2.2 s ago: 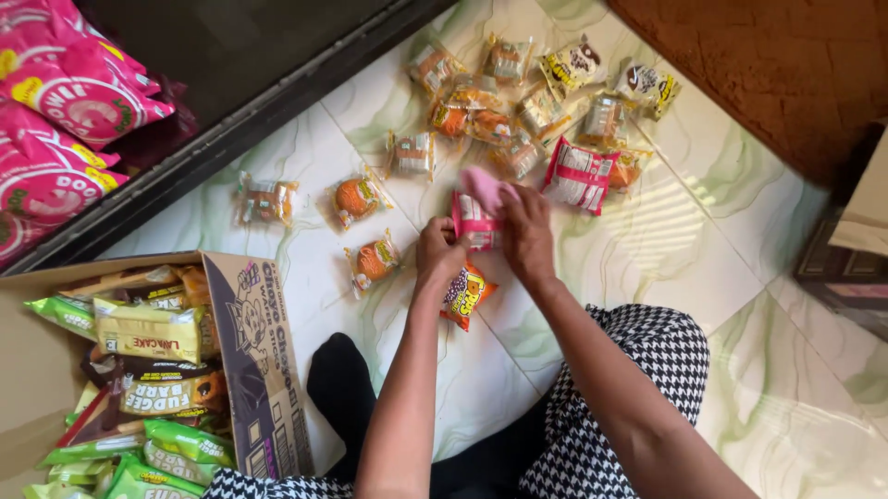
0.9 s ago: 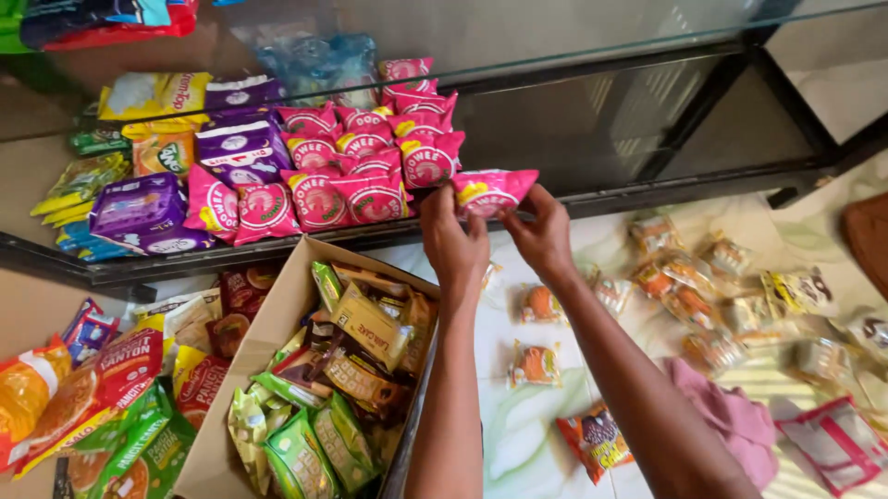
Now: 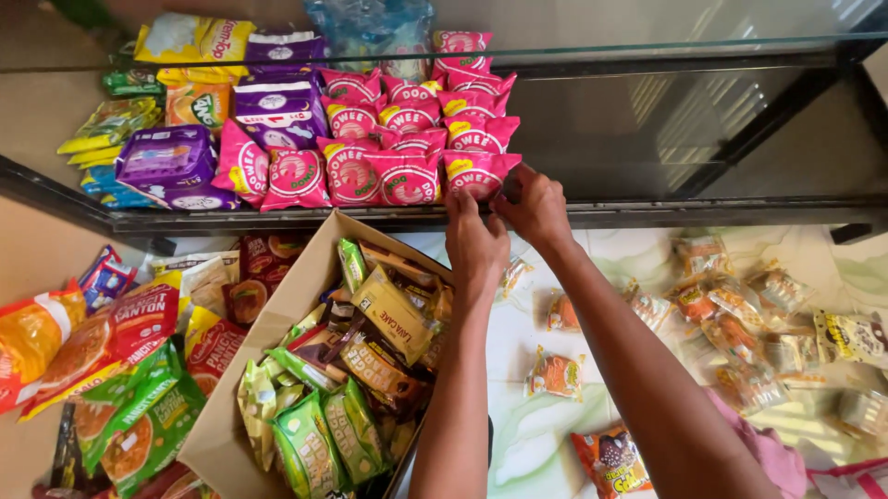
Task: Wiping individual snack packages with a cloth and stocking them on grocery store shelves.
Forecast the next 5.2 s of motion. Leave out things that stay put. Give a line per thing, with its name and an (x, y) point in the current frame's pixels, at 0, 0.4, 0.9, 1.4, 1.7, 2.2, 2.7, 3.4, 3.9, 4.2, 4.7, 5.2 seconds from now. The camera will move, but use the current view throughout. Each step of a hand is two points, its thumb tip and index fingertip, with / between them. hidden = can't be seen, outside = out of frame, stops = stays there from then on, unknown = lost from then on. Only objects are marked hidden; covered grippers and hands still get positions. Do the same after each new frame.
pink cloth: (763, 450) (763, 450) (763, 450) outside (855, 466) outside (752, 405) (803, 464) stops
pink Doowee donut packet: (853, 482) (853, 482) (853, 482) (853, 482) (787, 461) (815, 447) (693, 416) (715, 358) (453, 203) (251, 134) (242, 145) (244, 143)
left hand: (493, 215)/(462, 188) (523, 230)/(502, 191) (712, 385)/(731, 357) (754, 418)/(761, 399) (774, 420)/(754, 420) (762, 422)/(759, 420) (694, 411)/(692, 399) (679, 355)/(668, 318) (437, 209)/(429, 198) (263, 151)/(254, 138) (254, 182)/(238, 139) (252, 190)/(225, 137)
right hand: (491, 198)/(510, 187) (530, 231)/(552, 189) (738, 399)/(766, 372) (834, 473)/(883, 458) (771, 467)/(831, 448) (802, 465)/(798, 452) (735, 415)/(742, 398) (715, 368)/(733, 344) (488, 241)/(500, 213) (303, 184)/(295, 132) (304, 181)/(286, 145) (296, 190)/(282, 143)

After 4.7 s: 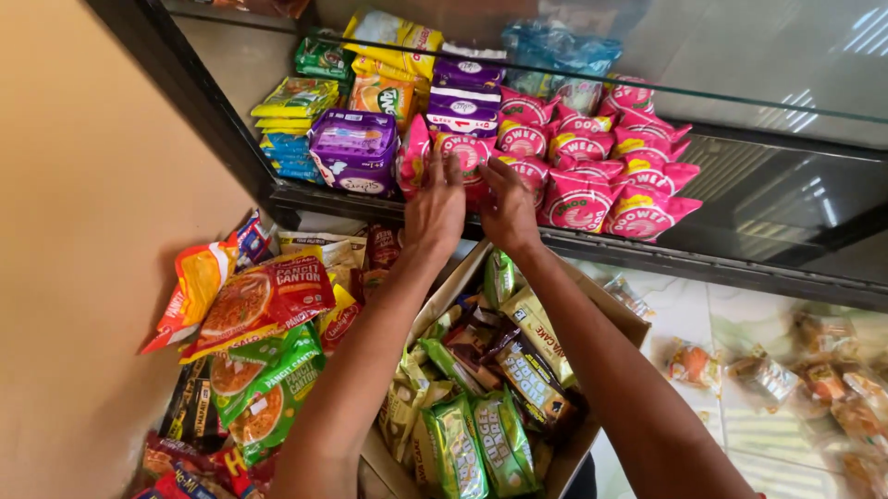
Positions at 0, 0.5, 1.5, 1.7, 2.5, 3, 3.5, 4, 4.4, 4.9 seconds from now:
pink cloth: outside outside outside outside outside (776, 472) (801, 472) outside (763, 479) outside
pink Doowee donut packet: (463, 158) (458, 157) (413, 143) stops
orange snack packet: outside outside outside outside outside (686, 470) (680, 433) (745, 462) (714, 442) (795, 468)
left hand: (447, 191)/(444, 149) (437, 197)/(432, 143) (678, 324)/(718, 287) (755, 355)/(786, 343) outside/(688, 481) (695, 452)/(690, 443) (711, 451)/(700, 436) (747, 461)/(734, 459) (694, 466)/(682, 446) outside/(774, 450)
right hand: (487, 201)/(484, 164) (483, 209)/(488, 164) (764, 383)/(791, 345) (838, 464)/(871, 436) outside (715, 455)/(718, 442) (748, 472)/(753, 454) (789, 473)/(768, 460) (702, 469)/(703, 451) (781, 479)/(775, 455)

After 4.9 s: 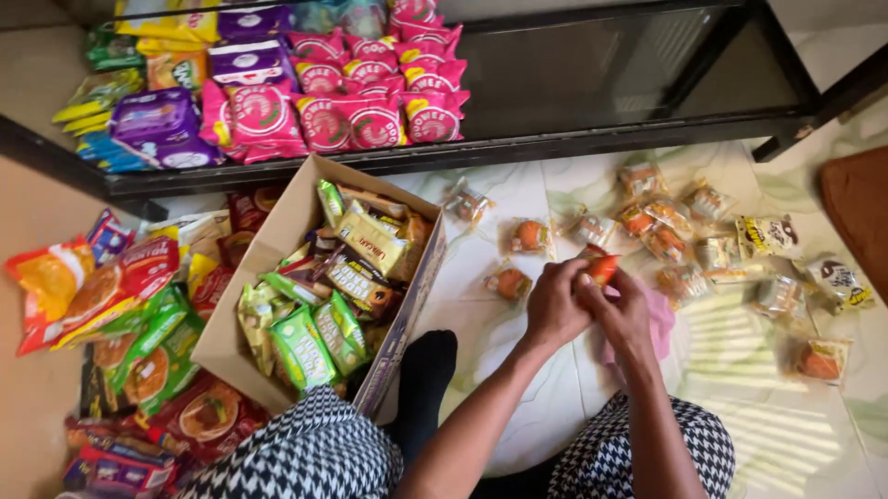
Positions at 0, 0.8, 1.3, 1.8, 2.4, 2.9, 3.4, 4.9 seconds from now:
orange snack packet: (599, 269) (387, 99) (270, 33) (267, 65) (272, 60) (321, 48) (267, 54) hidden
left hand: (608, 293)/(583, 262) (376, 118)/(379, 85) (260, 52)/(241, 14) (254, 71)/(247, 41) (504, 94)/(512, 70) (323, 93)/(317, 43) (268, 91)/(266, 70) (659, 203)/(692, 190)
right hand: (593, 283)/(595, 268) (414, 111)/(431, 68) (299, 40)/(305, 22) (306, 62)/(309, 36) (519, 142)/(524, 103) (556, 182)/(555, 161) (307, 75)/(319, 64) (706, 286)/(751, 259)

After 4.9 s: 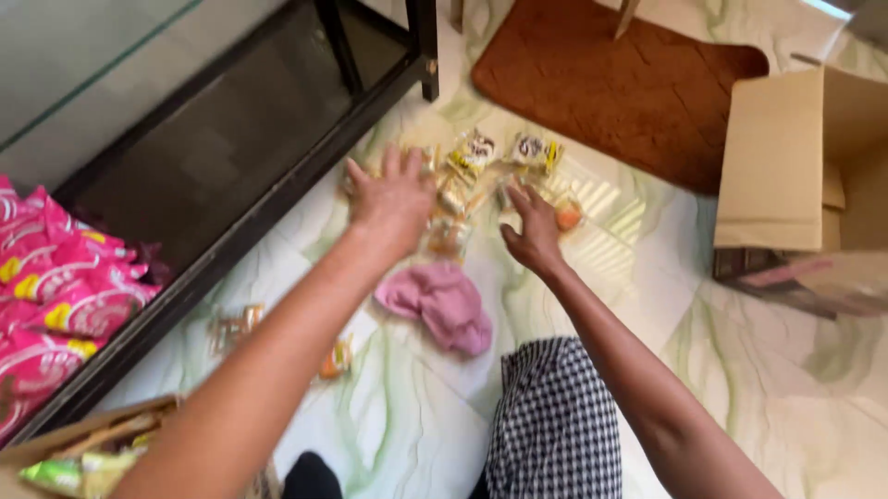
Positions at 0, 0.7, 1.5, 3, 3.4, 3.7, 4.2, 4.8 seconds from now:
pink cloth: (441, 302) (441, 302) (450, 414) (431, 266) (438, 273) (431, 249) (460, 269) (433, 286)
white and yellow Whatta Tops packet: (472, 152) (472, 152) (421, 271) hidden hidden (369, 319) (387, 332) (378, 350)
white and yellow Whatta Tops packet: (534, 152) (516, 177) (488, 227) stops
clear-wrapped cupcake: hidden (515, 206) (474, 306) stops
clear-wrapped cupcake: hidden (422, 186) (374, 281) (374, 265) stops
clear-wrapped cupcake: (458, 195) (467, 227) hidden hidden hidden hidden hidden hidden
clear-wrapped cupcake: hidden (415, 237) (381, 347) stops
left hand: (410, 209)/(423, 177) (469, 222)/(447, 185) (421, 295)/(419, 267) (406, 265)/(434, 269) (393, 286)/(419, 269) (395, 312)/(402, 283) (391, 304)/(376, 285) (367, 306)/(382, 285)
right hand: (501, 225)/(509, 183) (486, 229)/(498, 182) (452, 402)/(435, 379) (435, 297)/(416, 257) (429, 297)/(425, 245) (411, 257)/(417, 230) (434, 287)/(436, 252) (417, 306)/(408, 279)

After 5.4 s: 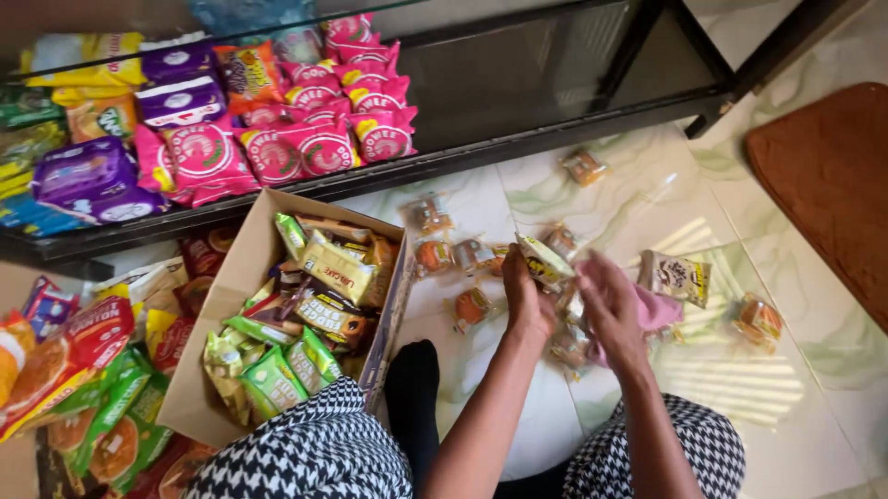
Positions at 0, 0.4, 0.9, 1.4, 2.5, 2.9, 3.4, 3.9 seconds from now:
pink cloth: (642, 308) (637, 282) stops
white and yellow Whatta Tops packet: (545, 261) (529, 186) (363, 103) (207, 77) (233, 109) (242, 110) (253, 111) (253, 111)
white and yellow Whatta Tops packet: (676, 277) (676, 277) (676, 277) (676, 277) (676, 277) (676, 277) (676, 277) (646, 262)
left hand: (515, 245)/(528, 239) (514, 190)/(505, 173) (353, 117)/(348, 112) (194, 88)/(157, 75) (225, 139)/(217, 120) (265, 141)/(213, 75) (484, 148)/(500, 104) (594, 252)/(625, 229)
right hand: (577, 284)/(599, 249) (532, 202)/(531, 182) (377, 103)/(384, 79) (232, 74)/(245, 62) (250, 109)/(242, 86) (283, 94)/(262, 71) (512, 138)/(509, 111) (663, 263)/(679, 264)

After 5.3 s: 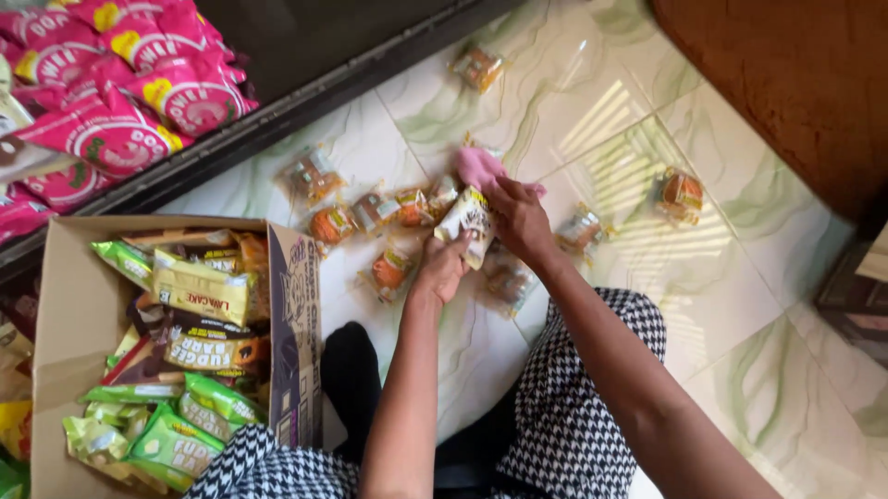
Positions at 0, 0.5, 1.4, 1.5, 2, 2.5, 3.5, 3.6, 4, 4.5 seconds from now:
pink cloth: (486, 172) (477, 171) (488, 192) (508, 190) (559, 214) (559, 214) hidden hidden hidden hidden
white and yellow Whatta Tops packet: (466, 225) (485, 214) (456, 217) (470, 214) (473, 185) (393, 119) outside outside stops
left hand: (470, 229)/(475, 218) (439, 191)/(484, 184) (468, 221)/(468, 216) (465, 225)/(460, 215) (441, 182)/(438, 174) (364, 137)/(356, 113) outside outside outside (41, 30)/outside
right hand: (498, 218)/(484, 186) (502, 208)/(502, 175) (489, 224)/(479, 197) (509, 201)/(505, 181) (495, 198)/(497, 194) (408, 155)/(408, 147) outside outside outside outside

